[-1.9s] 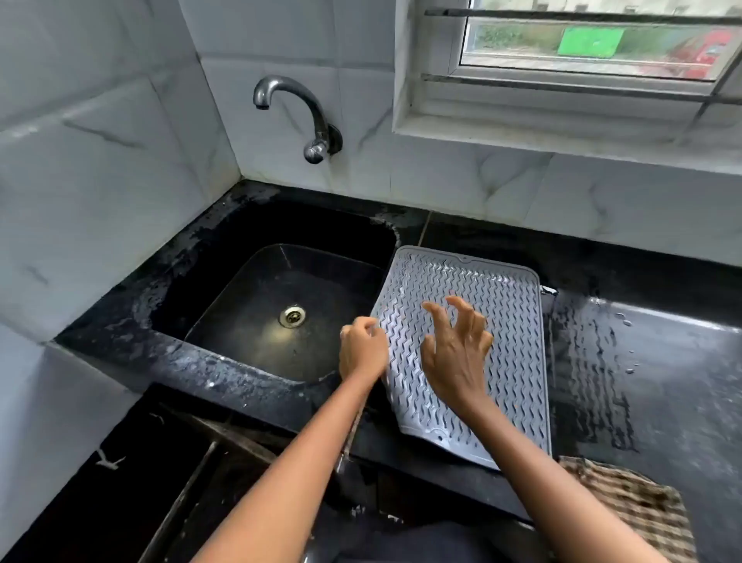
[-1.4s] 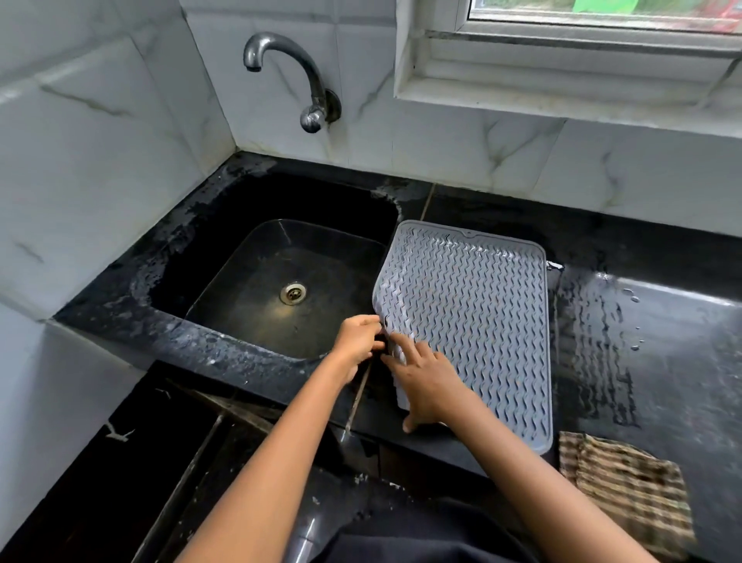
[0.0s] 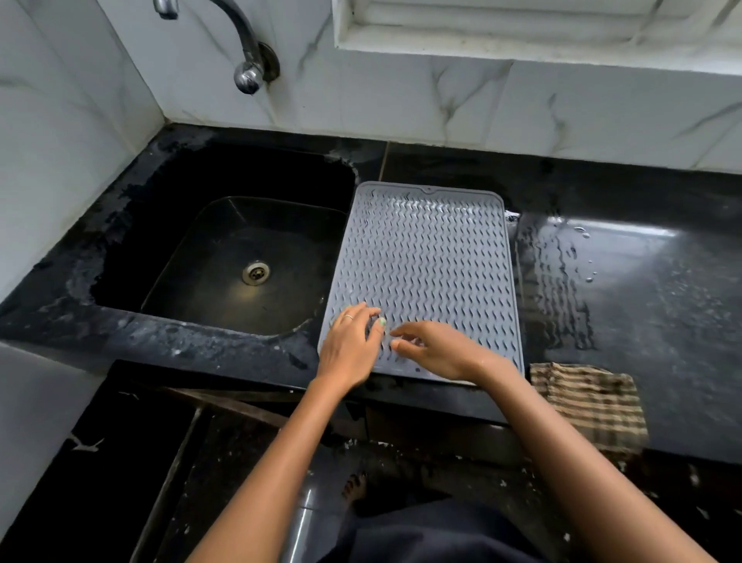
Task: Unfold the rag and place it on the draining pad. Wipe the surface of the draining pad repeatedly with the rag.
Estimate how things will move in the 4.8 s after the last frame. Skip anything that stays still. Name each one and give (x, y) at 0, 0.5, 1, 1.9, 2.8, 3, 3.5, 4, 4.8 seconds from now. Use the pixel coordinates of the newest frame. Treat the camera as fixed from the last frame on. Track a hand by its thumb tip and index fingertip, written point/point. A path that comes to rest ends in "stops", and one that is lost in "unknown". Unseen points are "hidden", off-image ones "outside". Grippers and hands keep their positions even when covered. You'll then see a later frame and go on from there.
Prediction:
brown checkered rag: (589, 407) (589, 407) (596, 420) (528, 264) (456, 307) (463, 307) (490, 291) (488, 257) (429, 182)
left hand: (381, 318)/(377, 308) (475, 356)/(475, 339) (593, 386)/(555, 345) (478, 292)/(481, 277) (485, 326)/(462, 287) (491, 305)/(472, 289) (461, 240)/(478, 265) (450, 240)/(453, 247) (436, 226)/(409, 204)
right hand: (390, 341)/(389, 332) (504, 353)/(489, 341) (610, 405)/(601, 359) (536, 293)/(541, 273) (476, 288)/(481, 281) (494, 275)/(495, 269) (466, 294)/(463, 260) (492, 255)/(474, 223) (415, 191)/(397, 181)

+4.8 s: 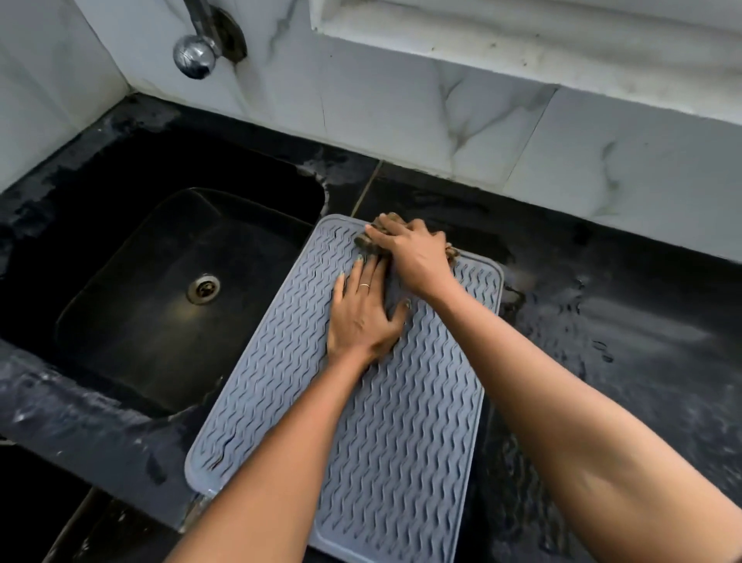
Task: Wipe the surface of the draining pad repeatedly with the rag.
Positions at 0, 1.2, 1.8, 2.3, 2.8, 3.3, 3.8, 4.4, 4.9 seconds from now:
brown checkered rag: (403, 239) (514, 273) (507, 280) (476, 278) (457, 362) (454, 348) (480, 292) (455, 410) (477, 348)
left hand: (403, 297)/(377, 257) (418, 303)/(415, 260) (417, 304)/(413, 261) (414, 302)/(423, 267) (411, 301)/(422, 266) (408, 300)/(422, 267) (410, 301)/(422, 267) (409, 307)/(420, 277) (392, 344)/(399, 309)
right hand: (386, 244)/(367, 224) (485, 261)/(485, 262) (486, 280)/(468, 267) (472, 284)/(453, 247) (446, 347)/(430, 336) (449, 354)/(436, 333) (472, 296)/(456, 257) (434, 388)/(419, 379) (473, 358)/(458, 314)

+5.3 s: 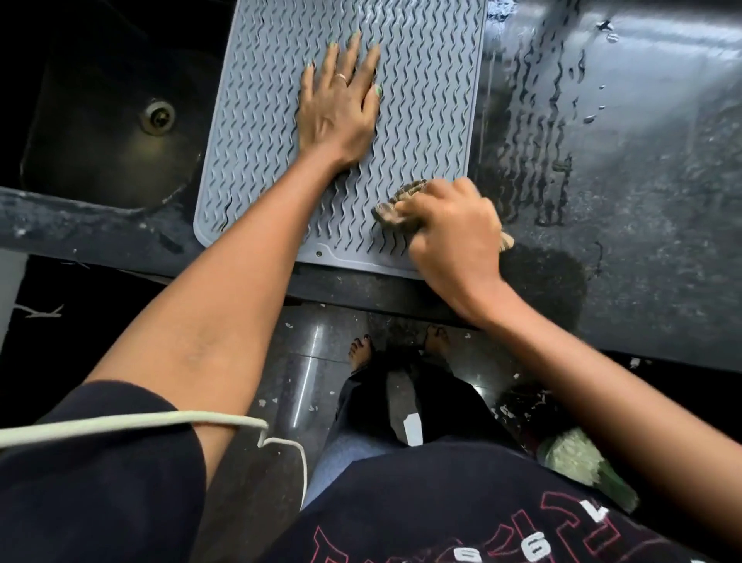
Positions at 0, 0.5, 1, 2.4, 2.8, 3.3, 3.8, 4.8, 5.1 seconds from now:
brown checkered rag: (441, 221) (467, 84) (438, 157) outside (413, 73) outside (386, 102) outside (385, 80)
left hand: (375, 88)/(370, 42) (368, 104)/(365, 62) (367, 106)/(366, 62) (333, 14)/outside (335, 16)/outside (332, 14)/outside (331, 15)/outside (329, 14)/outside (324, 13)/outside
right hand: (429, 217)/(404, 208) (466, 87)/(439, 69) (441, 150)/(419, 138) outside (381, 62)/(374, 55) outside (366, 70)/(356, 83) outside (356, 76)/(360, 84)

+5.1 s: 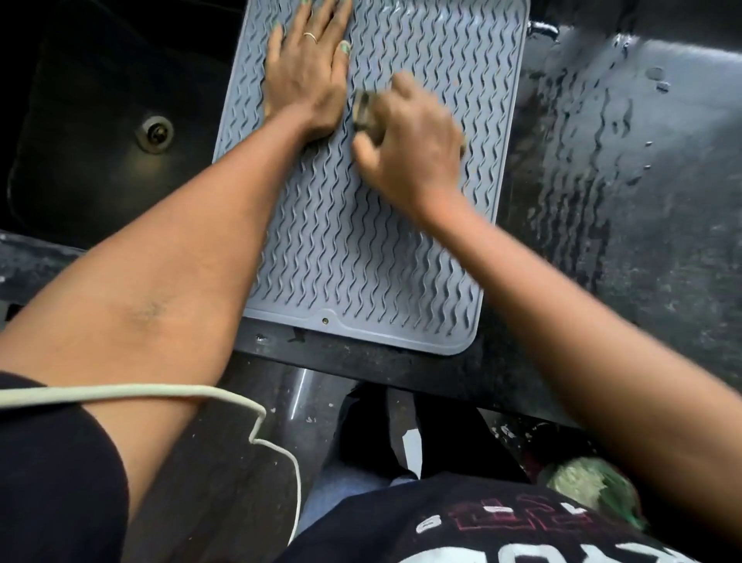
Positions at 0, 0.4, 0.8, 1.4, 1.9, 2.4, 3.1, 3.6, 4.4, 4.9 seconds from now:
brown checkered rag: (406, 123) (411, 161) (430, 149) (429, 145) (393, 319) (446, 225) (433, 201) outside (389, 3) (379, 8)
left hand: (339, 43)/outside (346, 59)/(339, 6) (342, 114)/(336, 62) (335, 160)/(323, 105) (336, 162)/(325, 107) (336, 163)/(322, 107) (331, 79)/(306, 26) (326, 74)/(309, 21) (308, 69)/(310, 18) (294, 49)/(291, 13)
right hand: (374, 124)/(378, 132) (388, 155)/(391, 170) (398, 147)/(409, 140) (394, 158)/(401, 134) (362, 346)/(369, 336) (499, 193)/(502, 162) (445, 229)/(424, 173) outside (395, 19)/outside (381, 19)/outside

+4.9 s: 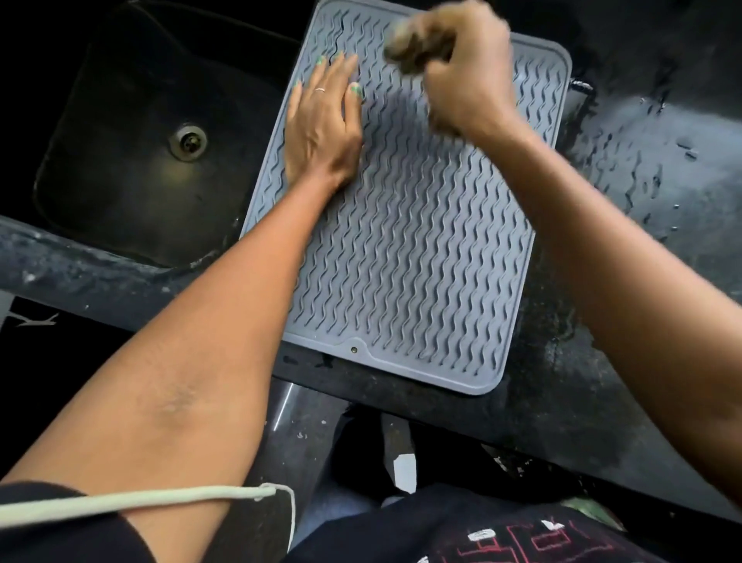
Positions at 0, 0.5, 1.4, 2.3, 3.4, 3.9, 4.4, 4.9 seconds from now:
brown checkered rag: (438, 60) (391, 180) (433, 52) (381, 233) (415, 145) (389, 179) (335, 342) (336, 357)
left hand: (348, 85)/(348, 51) (343, 73)/(341, 42) (343, 71)/(339, 44) (362, 100)/(357, 51) (353, 126)/(348, 100) (343, 145)/(344, 88) (332, 162)/(338, 106) (331, 166)/(336, 119)
right hand: (439, 70)/(405, 48) (398, 174)/(363, 169) (436, 69)/(416, 45) (380, 243)/(353, 231) (402, 136)/(382, 124) (391, 182)/(374, 164) (340, 346)/(310, 335) (346, 364)/(308, 348)

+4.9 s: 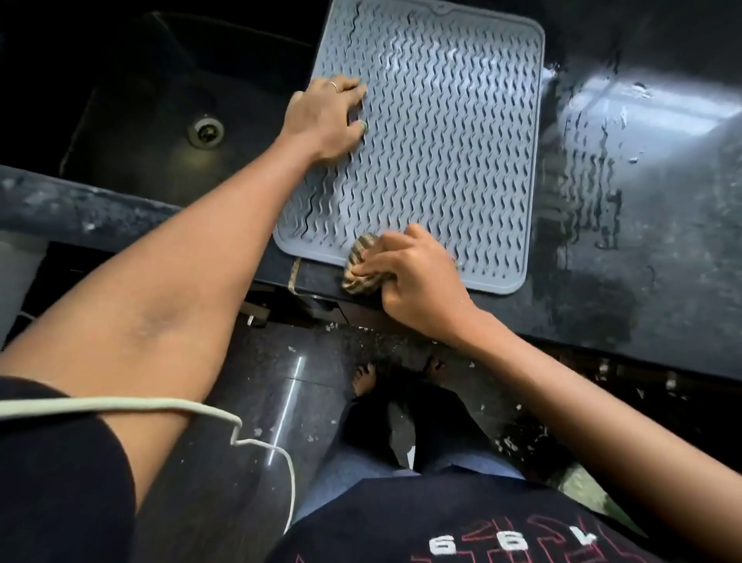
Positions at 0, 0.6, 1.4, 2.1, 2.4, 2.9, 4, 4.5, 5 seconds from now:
brown checkered rag: (385, 266) (415, 22) (396, 16) (403, 61) (377, 136) (368, 101) (379, 14) (351, 53) (317, 168)
left hand: (361, 117)/(361, 81) (369, 38)/(367, 3) (356, 30)/outside (346, 52)/(356, 10) (336, 69)/(342, 44) (330, 82)/(347, 43) outside outside outside
right hand: (395, 269)/(359, 261) (406, 34)/(396, 4) (397, 19)/outside (399, 64)/(392, 26) (368, 131)/(358, 129) (367, 107)/(353, 76) (374, 22)/outside (346, 39)/(322, 39) (306, 172)/(291, 176)

